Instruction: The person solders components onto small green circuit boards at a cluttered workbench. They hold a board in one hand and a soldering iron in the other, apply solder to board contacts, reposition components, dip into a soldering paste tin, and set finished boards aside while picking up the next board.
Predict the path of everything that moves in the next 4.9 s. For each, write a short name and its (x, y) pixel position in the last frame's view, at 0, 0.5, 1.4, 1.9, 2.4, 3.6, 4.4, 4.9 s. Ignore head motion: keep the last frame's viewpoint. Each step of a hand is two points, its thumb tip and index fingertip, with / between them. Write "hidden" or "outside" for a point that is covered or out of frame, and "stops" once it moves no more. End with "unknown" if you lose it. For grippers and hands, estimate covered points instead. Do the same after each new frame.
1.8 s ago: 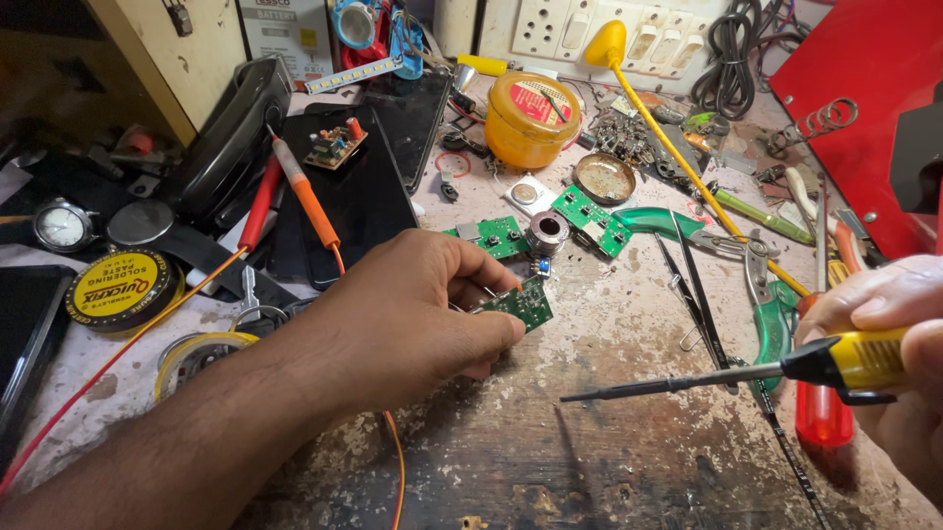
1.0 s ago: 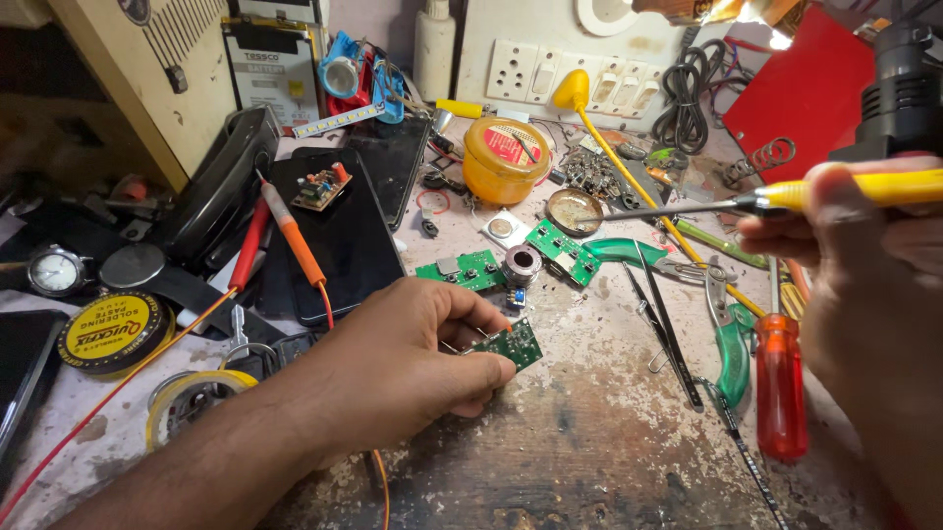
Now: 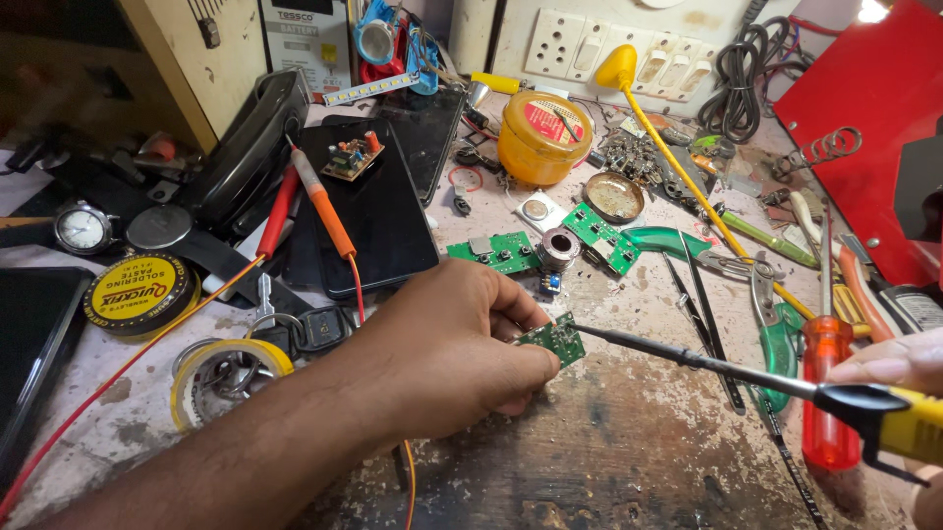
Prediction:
yellow soldering iron: (832, 399) (822, 407) (828, 351) (834, 375) (825, 378) (813, 363) (817, 382) (891, 305)
right hand: (862, 364)/(845, 370) (856, 373)/(842, 374) (842, 361)/(826, 357) (836, 363)/(818, 367) (831, 356)/(813, 367) (835, 362)/(815, 363) (882, 381)/(855, 359) unknown

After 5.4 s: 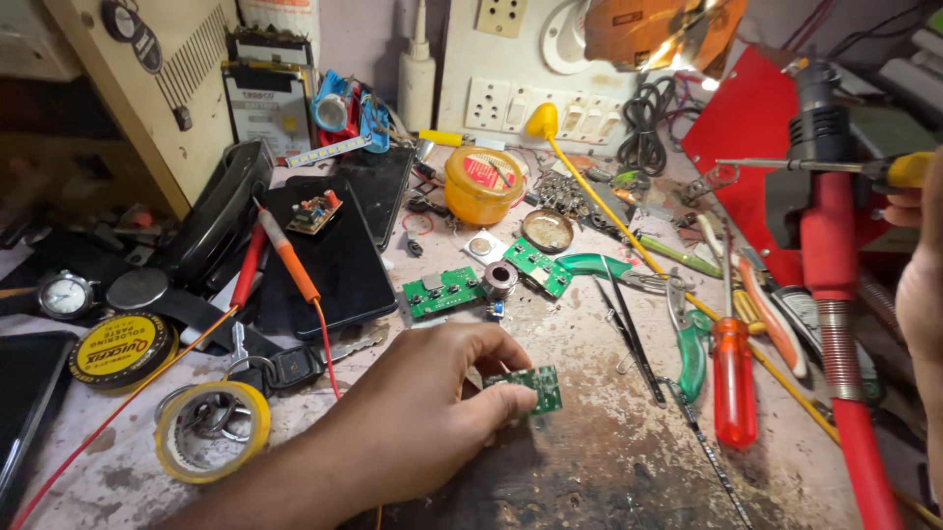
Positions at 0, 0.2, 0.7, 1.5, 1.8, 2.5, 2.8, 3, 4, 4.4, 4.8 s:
yellow soldering iron: (828, 206) (851, 162) (796, 171) (772, 188) stops
black tweezers: (631, 336) (631, 336) (631, 336) (618, 303) (638, 302) (685, 302) (680, 297) (630, 303) (460, 402) (454, 403) (503, 363)
yellow Quickfix soldering paste tin: (122, 349) (122, 349) (122, 349) (122, 349) (122, 349) (167, 275) (424, 408) (411, 422) (399, 428) (400, 428) (396, 421)
left hand: (529, 403)/(522, 376) (527, 409)/(513, 374) (493, 310)/(470, 328) (267, 217)/(283, 225) (110, 341)/(94, 298) (219, 352)/(203, 264) (426, 465)/(416, 375) (421, 458)/(401, 382) (403, 383)/(401, 362) (406, 384)/(399, 358) (409, 403)/(392, 363)

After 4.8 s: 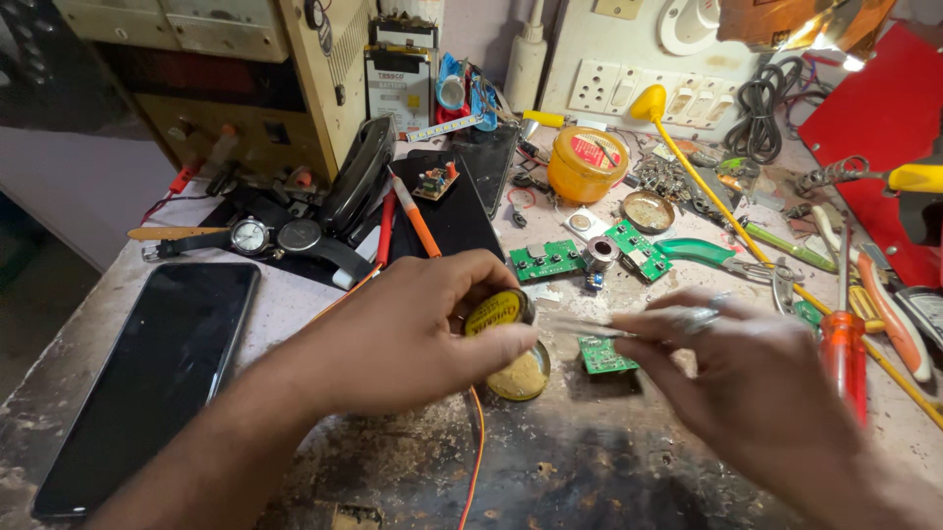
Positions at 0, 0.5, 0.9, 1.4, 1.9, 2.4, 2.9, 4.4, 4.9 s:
small green circuit board: (606, 355) (606, 355) (606, 355) (631, 355) (612, 321) (614, 321) (609, 312) (605, 300) (601, 298)
black tweezers: (604, 328) (722, 283) (737, 325) (746, 327) (723, 324) (697, 325) (695, 318) (695, 309) (691, 308)
yellow Quickfix soldering paste tin: (513, 362) (519, 364) (479, 338) stops
left hand: (528, 347)/(506, 316) (541, 408)/(532, 327) (573, 394)/(549, 294) (634, 381)/(609, 342) (640, 354)/(621, 304) (650, 355)/(619, 307) (646, 336)/(612, 294) (638, 319)/(609, 287) (636, 321)/(607, 285)
right hand: (629, 344)/(622, 320) (726, 299)/(722, 273) (742, 346)/(743, 320) (746, 353)/(758, 342) (756, 341)/(748, 320) (726, 338)/(726, 324) (727, 338)/(726, 321) (722, 334)/(726, 320) (705, 330)/(715, 325)

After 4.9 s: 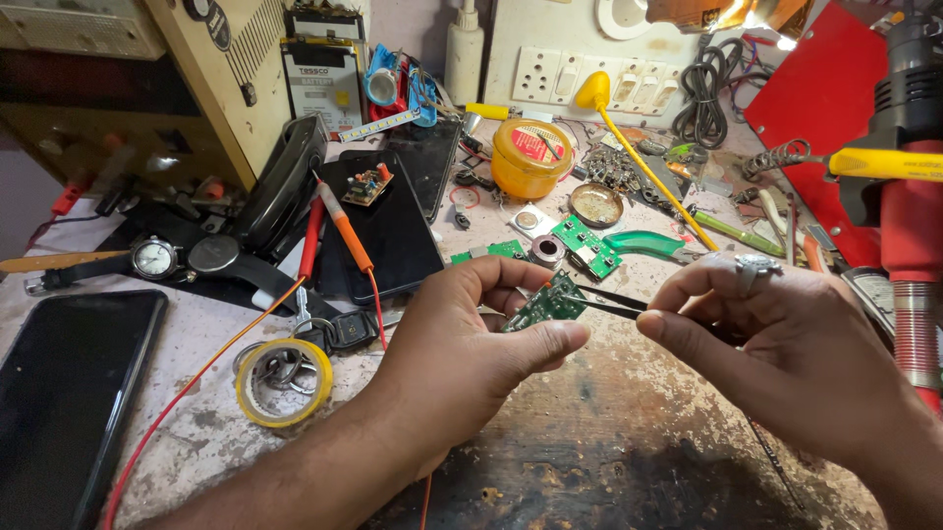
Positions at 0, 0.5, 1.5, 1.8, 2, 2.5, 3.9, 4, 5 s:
small green circuit board: (548, 303) (546, 302) (543, 292) (543, 292) (540, 289) (530, 290) (552, 367) (562, 382) (565, 381)
yellow soldering iron: (847, 162) (847, 162) (847, 162) (847, 162) (847, 162) (847, 162) (866, 203) (824, 223) (755, 243)
black tweezers: (639, 309) (636, 305) (637, 302) (624, 308) (622, 308) (646, 311) (656, 358) stops
left hand: (580, 330)/(552, 289) (578, 331)/(547, 289) (576, 319)/(548, 275) (575, 317)/(546, 276) (572, 311)/(545, 274) (560, 316)/(538, 281) (565, 393)/(558, 363) (583, 398)/(572, 370) (587, 398)/(569, 381)
right hand: (656, 329)/(667, 322) (662, 327)/(674, 322) (664, 323)/(671, 316) (646, 339)/(655, 330) (643, 345)/(651, 332) (654, 333)/(672, 325) (920, 176)/(899, 198) (869, 207)/(862, 212) (792, 226)/(798, 227)

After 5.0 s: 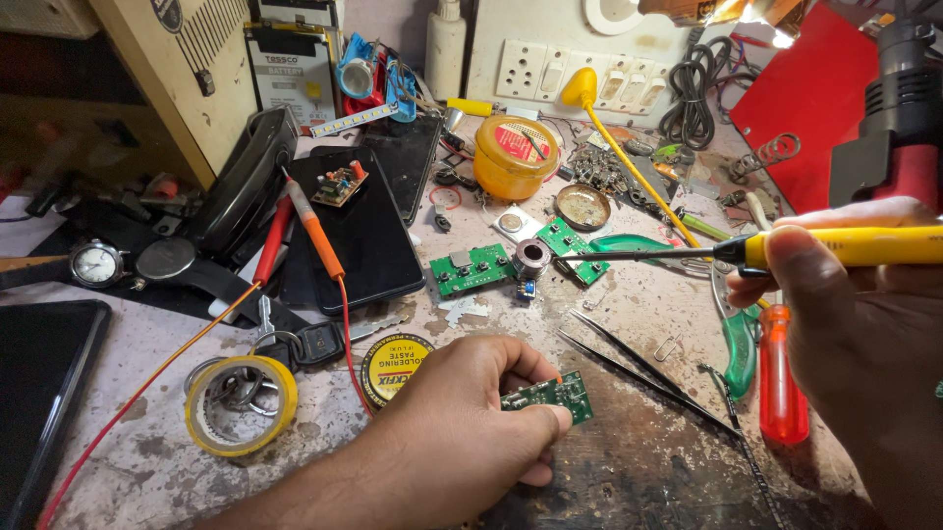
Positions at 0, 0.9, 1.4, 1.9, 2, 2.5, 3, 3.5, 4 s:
yellow soldering iron: (751, 252) (744, 252) (743, 251) (868, 275) (869, 349) (836, 420) (822, 425) (814, 452) (802, 447)
left hand: (574, 417)/(556, 397) (555, 418)/(542, 394) (555, 419)/(545, 398) (555, 416)/(542, 400) (555, 416)/(541, 401) (552, 419)/(547, 403) (550, 418)/(548, 406) (549, 419)/(536, 391) (547, 416)/(532, 391)
right hand: (791, 235)/(795, 235) (784, 231)/(790, 229) (783, 226)/(786, 224) (892, 291)/(862, 286) (905, 342)/(886, 327) (897, 415)/(886, 382) (867, 445)/(874, 414) (846, 447)/(829, 438) (873, 469)/(868, 435)

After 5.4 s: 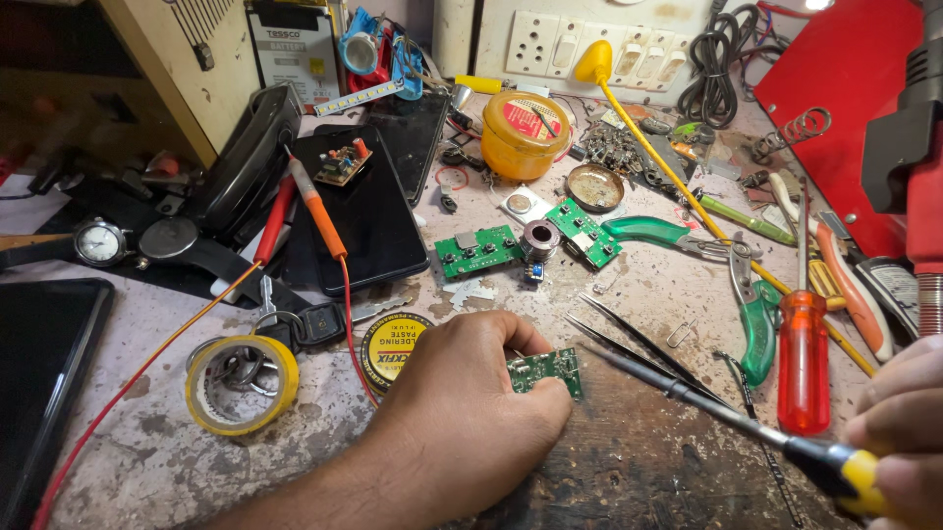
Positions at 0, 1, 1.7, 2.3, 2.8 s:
yellow soldering iron: (810, 459) (819, 439) (805, 440) (800, 443) (838, 431)
right hand: (864, 513)/(881, 475) (878, 477)/(890, 429) (879, 478)/(889, 423) (867, 483)/(884, 428) (877, 458)/(891, 414)

